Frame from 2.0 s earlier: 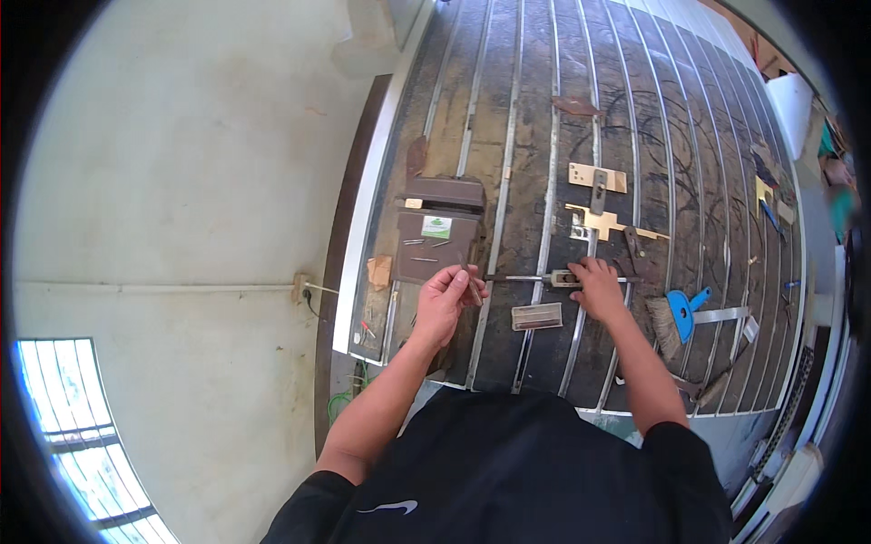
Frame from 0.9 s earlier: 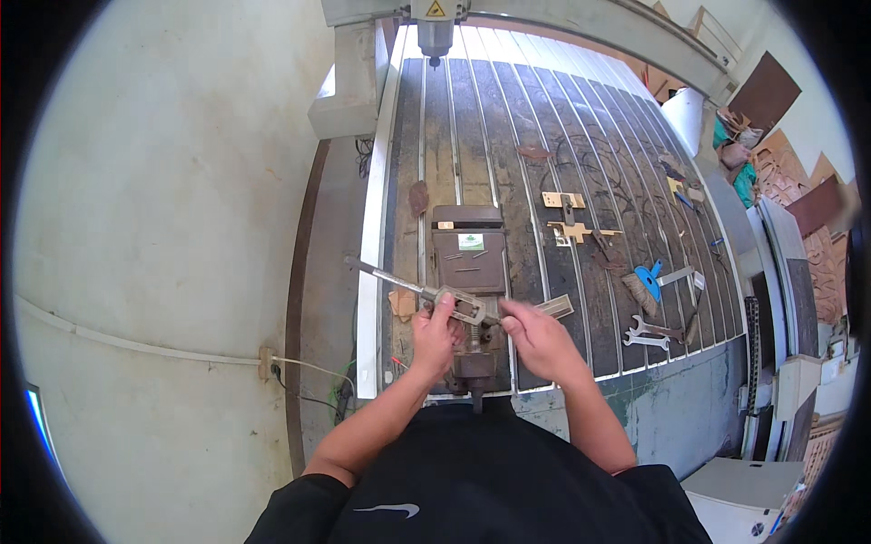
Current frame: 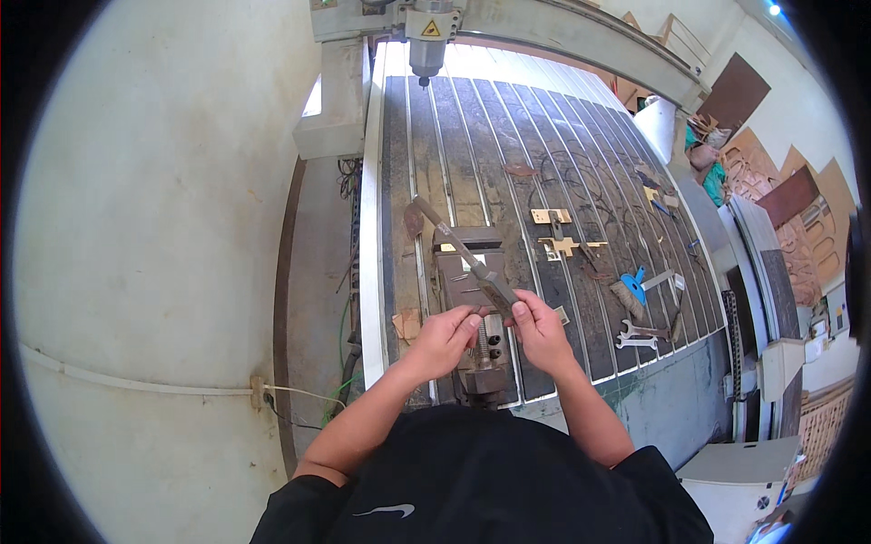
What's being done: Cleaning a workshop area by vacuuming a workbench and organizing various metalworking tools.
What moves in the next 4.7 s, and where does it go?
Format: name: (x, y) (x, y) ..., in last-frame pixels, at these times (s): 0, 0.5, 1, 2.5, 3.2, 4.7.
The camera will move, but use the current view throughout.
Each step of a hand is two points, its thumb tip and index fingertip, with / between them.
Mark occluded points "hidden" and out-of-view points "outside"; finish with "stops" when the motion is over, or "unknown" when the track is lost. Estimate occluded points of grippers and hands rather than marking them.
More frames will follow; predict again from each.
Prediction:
metal tap wrench: (494, 286) (481, 285) (477, 282) (476, 293) (490, 289) (479, 278)
steel threading tap: (483, 311) (474, 299) (468, 295) (462, 306) (472, 288) (492, 269)
left hand: (477, 321)/(478, 298) (482, 300)/(489, 291) (471, 291)/(478, 294) (443, 260)/(475, 276) (463, 187)/(480, 205) (464, 175)/(471, 195)
right hand: (515, 305)/(508, 294) (506, 302)/(503, 289) (536, 319)/(537, 301) (508, 348)/(512, 346) (508, 338)/(494, 353) (491, 319)/(483, 345)

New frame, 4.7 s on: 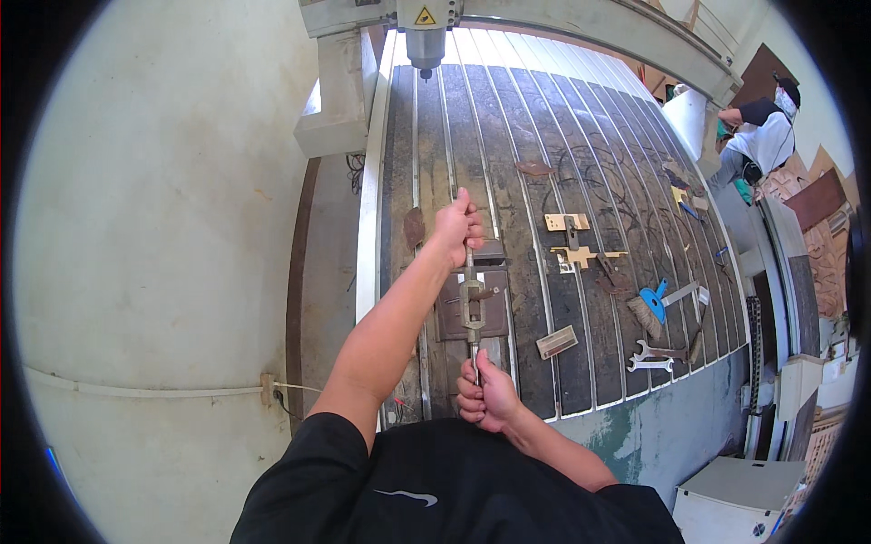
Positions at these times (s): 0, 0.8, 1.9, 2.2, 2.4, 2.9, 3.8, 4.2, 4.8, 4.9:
metal tap wrench: (472, 303) (457, 247) (448, 252) stops
left hand: (461, 185)/(469, 208) (372, 238)/(375, 235) (370, 250)/(372, 252) (370, 245)/(371, 250) (369, 242)/(370, 251) stops
right hand: (483, 349)/(472, 377) (505, 257)/(509, 252) (505, 253)/(512, 253) (522, 237)/(526, 245) (531, 234)/(532, 251) stops

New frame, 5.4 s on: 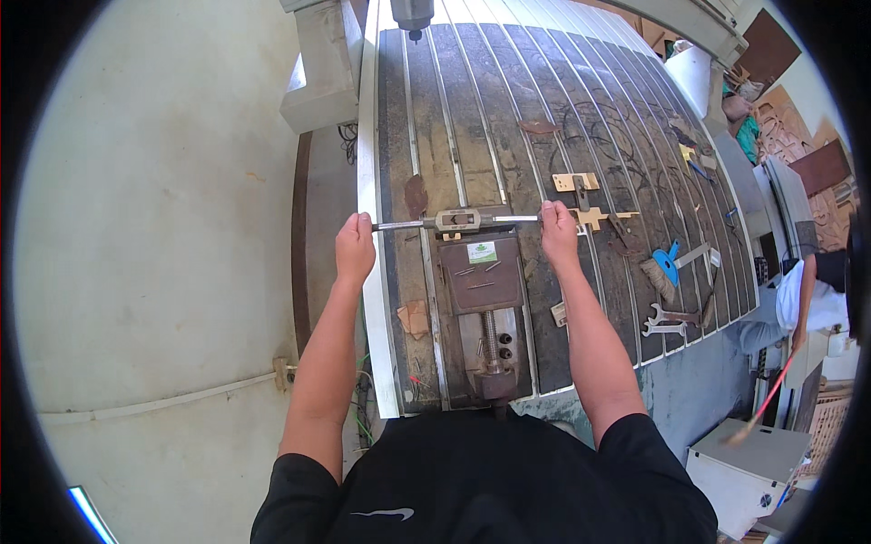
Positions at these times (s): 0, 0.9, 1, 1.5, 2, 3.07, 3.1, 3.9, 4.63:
left hand: (364, 213)/(367, 229) (366, 210)/(368, 226) (366, 209)/(369, 225) (369, 204)/(370, 221) (372, 198)/(374, 213) (373, 191)/(372, 209) (373, 192)/(372, 209) (377, 187)/(376, 205) (383, 181)/(381, 198)
right hand: (546, 202)/(543, 219) (548, 207)/(546, 223) (548, 208)/(545, 223) (551, 213)/(546, 228) (553, 218)/(547, 234) (553, 226)/(549, 241) (553, 226)/(548, 241) (555, 230)/(550, 246) (556, 240)/(550, 255)

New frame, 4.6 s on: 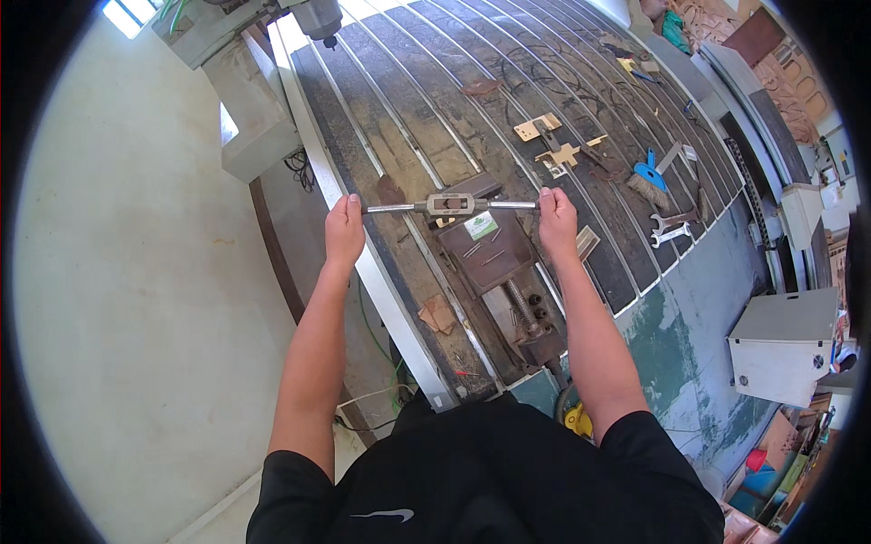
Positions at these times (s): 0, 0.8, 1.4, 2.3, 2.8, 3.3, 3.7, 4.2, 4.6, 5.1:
left hand: (353, 195)/(358, 213) (356, 187)/(358, 205) (358, 181)/(359, 200) (350, 186)/(355, 204) (348, 186)/(352, 204) (354, 182)/(355, 201) (350, 185)/(348, 202) (351, 182)/(350, 199) (355, 180)/(354, 195) (360, 174)/(359, 189)
right hand: (544, 189)/(542, 205) (546, 197)/(544, 211) (547, 201)/(544, 215) (544, 205)/(540, 220) (542, 206)/(539, 221) (542, 204)/(539, 219) (544, 203)/(541, 219) (545, 203)/(543, 220) (546, 207)/(543, 222) (548, 216)/(544, 232)

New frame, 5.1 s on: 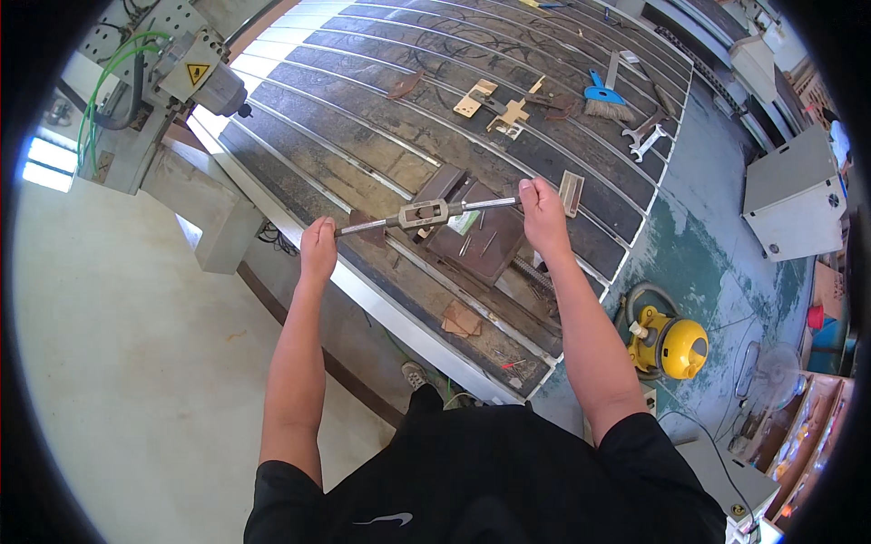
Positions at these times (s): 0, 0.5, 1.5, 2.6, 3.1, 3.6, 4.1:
metal tap wrench: (423, 214) (429, 214) (434, 213) (437, 222) stops
left hand: (328, 220)/(334, 235) (333, 214)/(335, 230) (339, 199)/(340, 214) (343, 201)/(343, 216) (349, 203)/(349, 216) stops
right hand: (524, 180)/(527, 197) (529, 187)/(532, 204) (537, 201)/(537, 218) (542, 215)/(541, 234) (546, 216)/(544, 236) (546, 222)/(543, 241) (546, 229)/(544, 248)

